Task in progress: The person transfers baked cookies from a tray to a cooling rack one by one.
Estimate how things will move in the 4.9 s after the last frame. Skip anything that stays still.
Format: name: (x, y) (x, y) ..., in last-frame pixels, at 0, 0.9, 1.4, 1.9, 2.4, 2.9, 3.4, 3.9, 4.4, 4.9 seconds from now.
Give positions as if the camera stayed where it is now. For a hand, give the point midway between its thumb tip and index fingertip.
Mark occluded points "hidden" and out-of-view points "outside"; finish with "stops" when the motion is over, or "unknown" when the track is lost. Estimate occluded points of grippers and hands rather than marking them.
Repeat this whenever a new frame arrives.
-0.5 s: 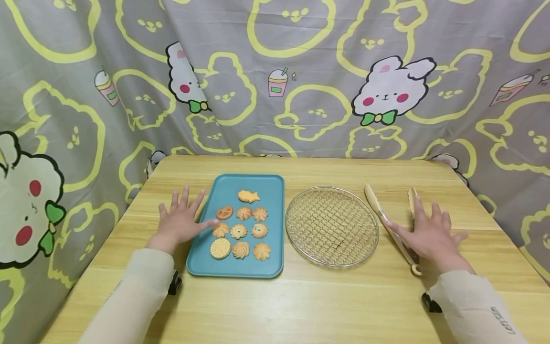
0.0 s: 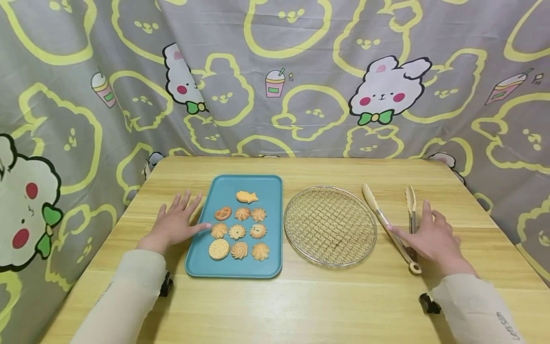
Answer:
metal tongs with cream tips: (394, 222) (394, 222) (394, 222) (395, 221) (396, 213) (393, 207) (386, 208) (381, 210) (368, 211) (354, 212)
right hand: (413, 214) (411, 219) (408, 224) (406, 226) (407, 219) (405, 210) (397, 212) (392, 214) (377, 215) (363, 216)

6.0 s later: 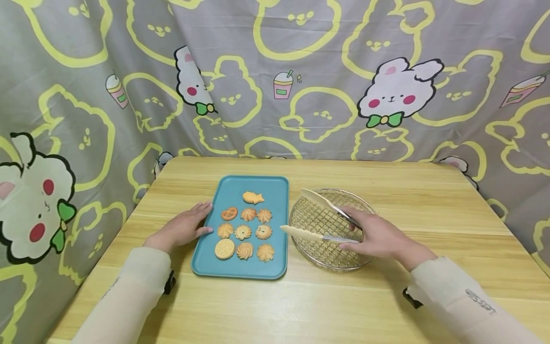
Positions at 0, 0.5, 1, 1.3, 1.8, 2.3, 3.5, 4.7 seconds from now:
metal tongs with cream tips: (333, 228) (321, 238) (314, 245) (310, 248) (307, 250) (305, 250) (310, 238) (341, 216)
star-shaped ridged cookie: (266, 252) (266, 252) (266, 252) (266, 252) (266, 252) (266, 252) (270, 232) (306, 202)
right hand: (340, 229) (330, 236) (321, 245) (318, 248) (315, 250) (313, 251) (321, 240) (352, 220)

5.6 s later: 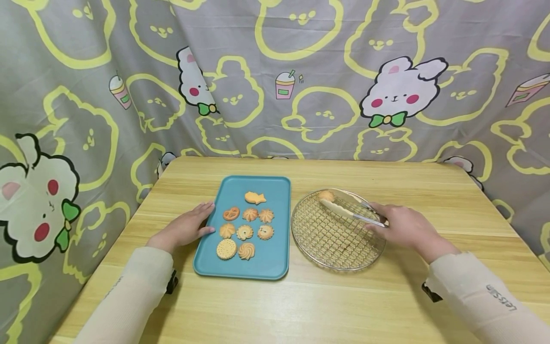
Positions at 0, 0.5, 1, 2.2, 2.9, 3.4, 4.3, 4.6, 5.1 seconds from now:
metal tongs with cream tips: (358, 211) (361, 211) (361, 212) (355, 216) (331, 224) (313, 232) (291, 250) (289, 251) (287, 252)
right hand: (371, 215) (374, 216) (374, 216) (365, 216) (340, 223) (321, 231) (298, 248) (296, 251) (292, 253)

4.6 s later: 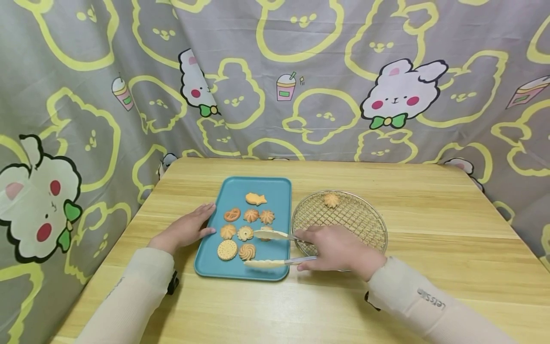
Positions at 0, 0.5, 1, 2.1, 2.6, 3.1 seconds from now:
metal tongs with cream tips: (290, 252) (287, 253) (285, 253) (296, 238) (311, 226) (327, 220)
swirled rosette cookie: (247, 252) (247, 252) (247, 252) (257, 231) (273, 215) (290, 206)
right hand: (297, 252) (292, 254) (291, 256) (304, 240) (319, 230) (335, 223)

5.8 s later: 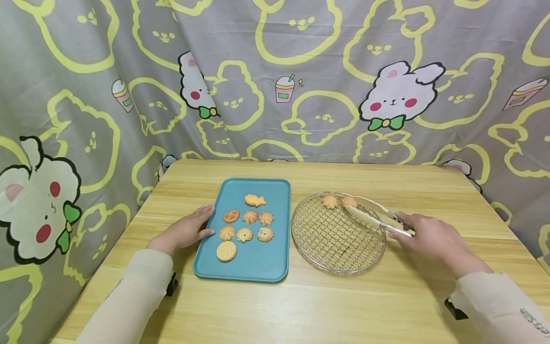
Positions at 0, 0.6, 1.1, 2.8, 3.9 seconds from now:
metal tongs with cream tips: (383, 218) (384, 219) (383, 219) (340, 219) (299, 231)
right hand: (393, 222) (394, 223) (393, 224) (349, 218) (306, 228)

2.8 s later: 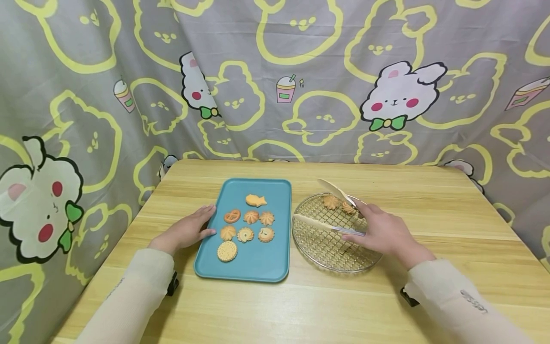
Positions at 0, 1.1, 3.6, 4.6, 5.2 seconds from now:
metal tongs with cream tips: (341, 220) (300, 231) (260, 253) (264, 245) (284, 233)
round pale textured biscuit: (228, 251) (228, 251) (228, 251) (229, 241) (249, 224)
right hand: (350, 218) (307, 228) (267, 255) (271, 247) (292, 235)

